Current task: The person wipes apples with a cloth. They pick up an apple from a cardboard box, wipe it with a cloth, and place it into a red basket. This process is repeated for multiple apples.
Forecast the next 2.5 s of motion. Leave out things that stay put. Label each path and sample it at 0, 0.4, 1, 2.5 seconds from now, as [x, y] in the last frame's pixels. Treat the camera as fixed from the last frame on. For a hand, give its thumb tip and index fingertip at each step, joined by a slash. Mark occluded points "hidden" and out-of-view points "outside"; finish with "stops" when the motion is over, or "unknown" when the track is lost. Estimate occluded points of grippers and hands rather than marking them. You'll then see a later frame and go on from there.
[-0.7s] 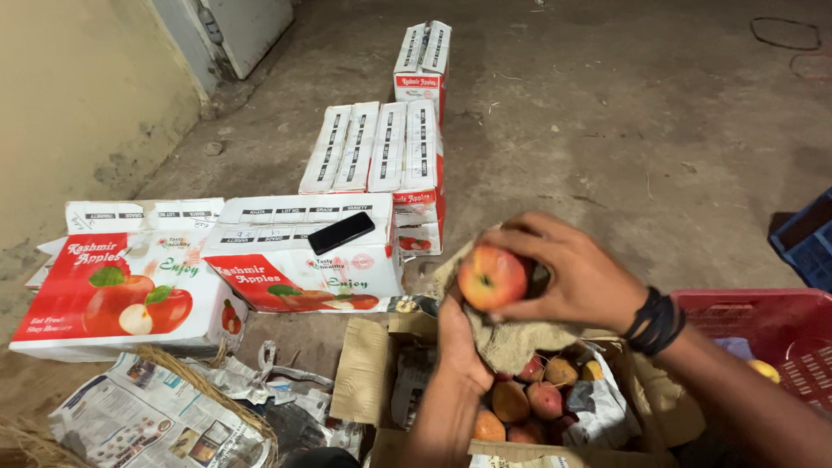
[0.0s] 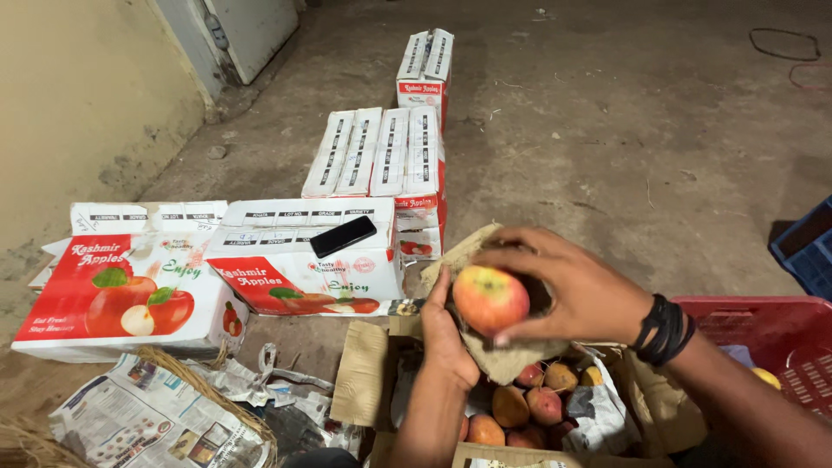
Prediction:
left hand: [440, 264]/[482, 259] [440, 272]/[481, 267] [445, 286]/[488, 282] [444, 291]/[478, 286]

